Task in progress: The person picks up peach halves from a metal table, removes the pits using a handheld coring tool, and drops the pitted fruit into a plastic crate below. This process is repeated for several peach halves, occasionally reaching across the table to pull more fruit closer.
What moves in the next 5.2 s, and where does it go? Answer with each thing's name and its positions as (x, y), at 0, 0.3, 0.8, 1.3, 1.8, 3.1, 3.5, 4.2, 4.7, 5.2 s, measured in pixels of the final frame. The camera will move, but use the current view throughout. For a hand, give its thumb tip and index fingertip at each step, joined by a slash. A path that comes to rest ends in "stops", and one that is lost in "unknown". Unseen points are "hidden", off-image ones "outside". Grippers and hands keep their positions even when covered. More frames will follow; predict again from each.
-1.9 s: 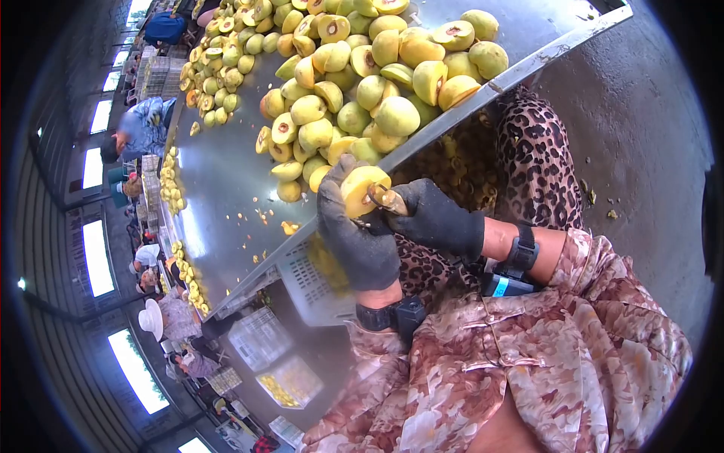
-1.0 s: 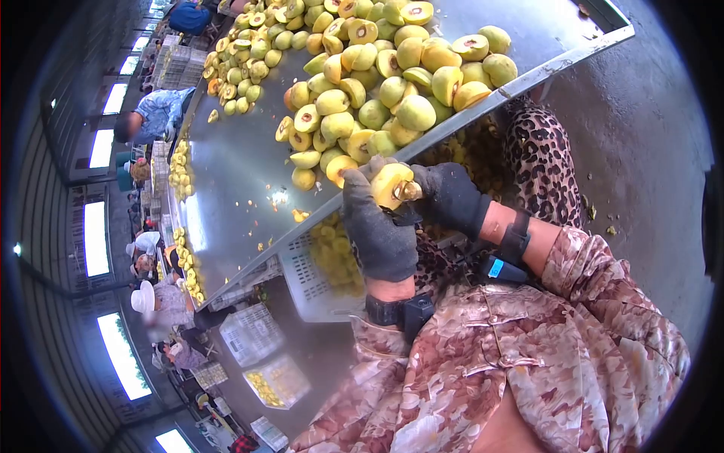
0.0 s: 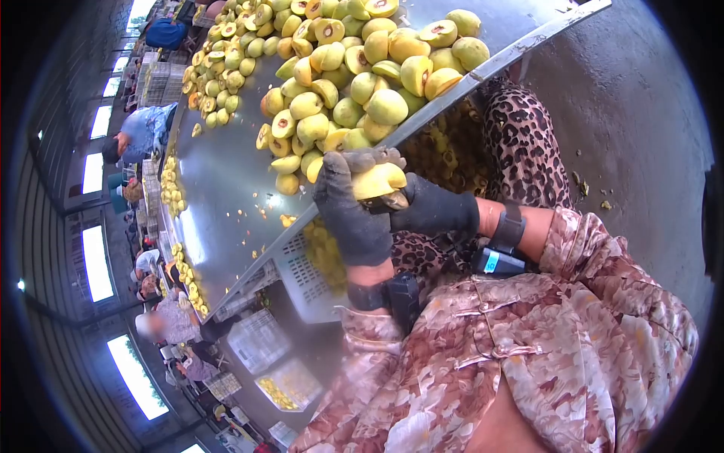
wooden-handled coring tool: (395, 200) (398, 211) (387, 218) (389, 178) (373, 189) (389, 175) (373, 194) (375, 194) (383, 184) (372, 202)
yellow peach half: (378, 181) (387, 196) (306, 253) hidden hidden hidden hidden hidden hidden hidden
yellow peach half: (316, 169) (316, 169) (316, 169) (325, 170) (352, 177) hidden hidden hidden hidden hidden
yellow peach half: (336, 140) (336, 140) (336, 140) (336, 140) (336, 140) (340, 143) (328, 184) (351, 186) (356, 183) (348, 205)
left hand: (325, 160)/(367, 161) (342, 171)/(376, 178) (269, 250)/(297, 236) (327, 168)/(313, 161) (327, 186)/(336, 162) (342, 152)/(331, 130) (321, 180)/(320, 167) (309, 181)/(340, 165) (330, 196)/(343, 166) (301, 208)/(339, 178)
right hand: (374, 224)/(353, 196) (380, 236)/(350, 205) (391, 232)/(387, 227) (375, 209)/(385, 212) (364, 202)/(362, 194) (386, 210)/(392, 211) (368, 206)/(373, 207) (375, 207)/(379, 199) (377, 206)/(381, 196) (372, 219)/(373, 213)

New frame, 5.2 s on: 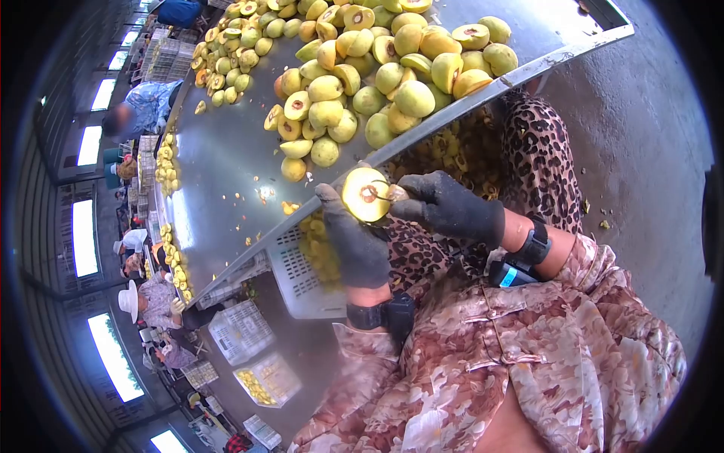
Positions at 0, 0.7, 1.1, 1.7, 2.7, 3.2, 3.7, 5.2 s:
wooden-handled coring tool: (393, 194) (414, 196) (381, 201) (379, 178) (400, 189) (413, 196) (399, 235) (405, 145)
yellow peach half: (366, 194) (377, 183) (356, 196) (356, 177) (396, 170) (429, 173) (334, 237) hidden
yellow peach half: (326, 113) (326, 113) (326, 113) (326, 113) (326, 113) (326, 113) (326, 113) (386, 130)
left hand: (316, 191)/(357, 166) (348, 179)/(374, 175) (313, 200)/(347, 167) (315, 186)/(344, 151) (328, 151)/(391, 152) (386, 137)/(414, 154) (291, 220)/(328, 215) (360, 144)/(366, 113)
right hand: (392, 211)/(391, 206) (404, 184)/(401, 209) (383, 220)/(385, 216) (376, 194)/(385, 190) (396, 207)/(384, 200) (413, 228)/(399, 218) (414, 250)/(397, 242) (403, 152)/(402, 157)

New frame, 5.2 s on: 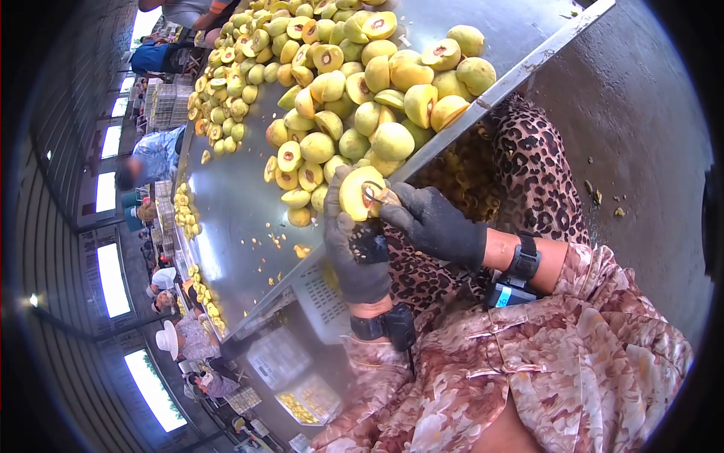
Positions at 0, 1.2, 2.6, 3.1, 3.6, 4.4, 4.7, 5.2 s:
wooden-handled coring tool: (385, 197) (397, 241) (406, 263) outside outside (371, 200) (381, 201) (386, 224)
yellow peach half: (361, 193) (373, 249) hidden hidden hidden hidden hidden hidden
yellow peach half: (296, 198) (296, 198) (309, 203) (276, 247) (288, 248) (337, 208) (353, 198) (355, 229)
left hand: (338, 213)/(342, 173) (321, 230)/(367, 215) (318, 199)/(299, 198) (277, 243)/(278, 226) (277, 255)/(284, 226) (313, 213)/(327, 181) (318, 199)/(341, 173) (310, 218)/(349, 201)
right hand: (382, 207)/(385, 208) (394, 259)/(381, 234) (411, 292)/(420, 286) outside (402, 438)/(404, 415) (369, 217)/(378, 212) (376, 216)/(379, 204) (381, 240)/(370, 215)

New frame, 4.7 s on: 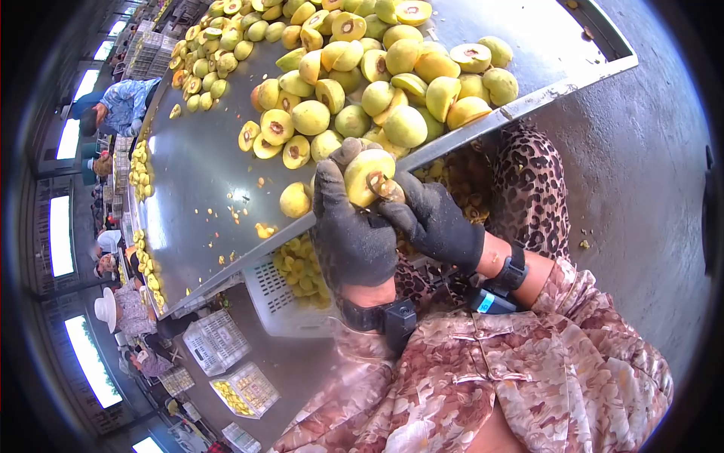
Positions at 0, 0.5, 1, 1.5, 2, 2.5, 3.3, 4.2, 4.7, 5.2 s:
wooden-handled coring tool: (387, 188) (391, 214) (404, 246) (397, 239) (391, 232) (389, 227) (397, 215) (405, 220) (412, 267) (399, 193)
yellow peach half: (369, 177) (378, 204) (417, 239) (414, 232) hidden hidden hidden hidden hidden hidden
yellow peach half: (296, 199) (296, 199) (296, 199) (296, 199) (296, 199) (311, 209) (372, 199) (400, 209) (413, 260) hidden
left hand: (319, 170)/(349, 146) (316, 189)/(362, 179) (375, 215)/(393, 211) (365, 184)/(406, 197) (272, 208)/(260, 202) (291, 226)/(292, 184) (340, 199)/(363, 163) (355, 210)/(393, 179) (374, 229)/(411, 240) (306, 194)/(297, 183)
right hand: (381, 204)/(382, 191) (383, 232)/(373, 201) (395, 267)/(376, 261) (398, 269)/(371, 246) (387, 250)/(389, 266) (387, 252)/(380, 249) (396, 246)/(372, 232) (385, 236)/(381, 231) (399, 296)/(367, 266) (390, 246)/(390, 245)

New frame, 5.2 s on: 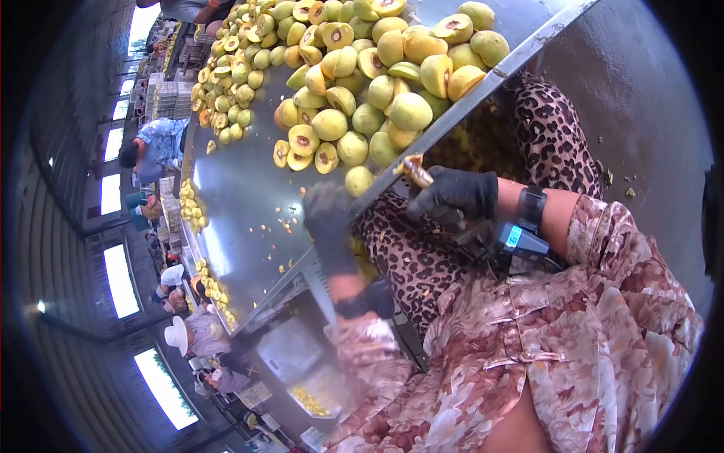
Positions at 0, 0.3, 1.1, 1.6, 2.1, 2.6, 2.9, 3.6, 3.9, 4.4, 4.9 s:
wooden-handled coring tool: (417, 174) (432, 168) (404, 206) (414, 215) (430, 193) (427, 172) (426, 183) (407, 208) (424, 216) (412, 215) (415, 204)
yellow-green peach half: (359, 180) (324, 194) (390, 197) (404, 204) (334, 248) hidden hidden hidden hidden hidden hidden
yellow-green peach half: (353, 148) (353, 148) (353, 148) (353, 148) (353, 148) (357, 165) (346, 172) (391, 207) (406, 217) (396, 203) (423, 229)
left hand: (339, 194)/(329, 186) (329, 192)/(314, 185) (339, 196)/(371, 177) (351, 196)/(393, 185) (302, 231)/(320, 226) (361, 168)/(346, 152) (322, 166)/(342, 152) (346, 187)/(387, 183) (366, 193)/(401, 197) (366, 224)/(383, 188) (386, 226)/(407, 213)
right hand: (419, 225)/(420, 224) (419, 211)/(422, 214) (403, 219)/(404, 219) (398, 236)/(384, 210) (426, 243)/(432, 242) (421, 210)/(427, 211) (417, 205)/(419, 199) (420, 215)/(422, 203) (442, 222)/(442, 218) (406, 241)/(400, 234) (394, 257)/(372, 239)

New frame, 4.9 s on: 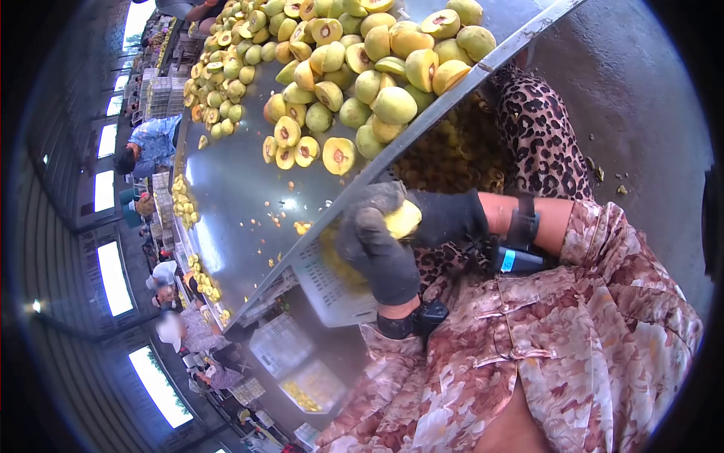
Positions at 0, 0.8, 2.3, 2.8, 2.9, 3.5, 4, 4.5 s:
wooden-handled coring tool: (400, 195) (405, 177) (398, 182) (396, 186) (394, 190) (403, 185) (412, 200) (421, 211)
yellow peach half: (338, 155) (338, 155) (375, 177) (377, 182) (373, 184) (384, 177) (397, 183) (411, 187)
left hand: (364, 215)/(389, 203) (320, 186)/(309, 162) (360, 177)/(358, 155) (335, 184)/(350, 160) (329, 184)/(350, 161) (341, 173)/(369, 158) (374, 166)/(389, 166) (374, 161)/(405, 168)
right hand: (379, 248)/(357, 229) (407, 215)/(407, 216) (378, 185)/(382, 192) (379, 201)/(375, 188) (381, 208)/(377, 194) (388, 210)/(388, 192) (398, 221)/(389, 211) (406, 240)/(377, 213)

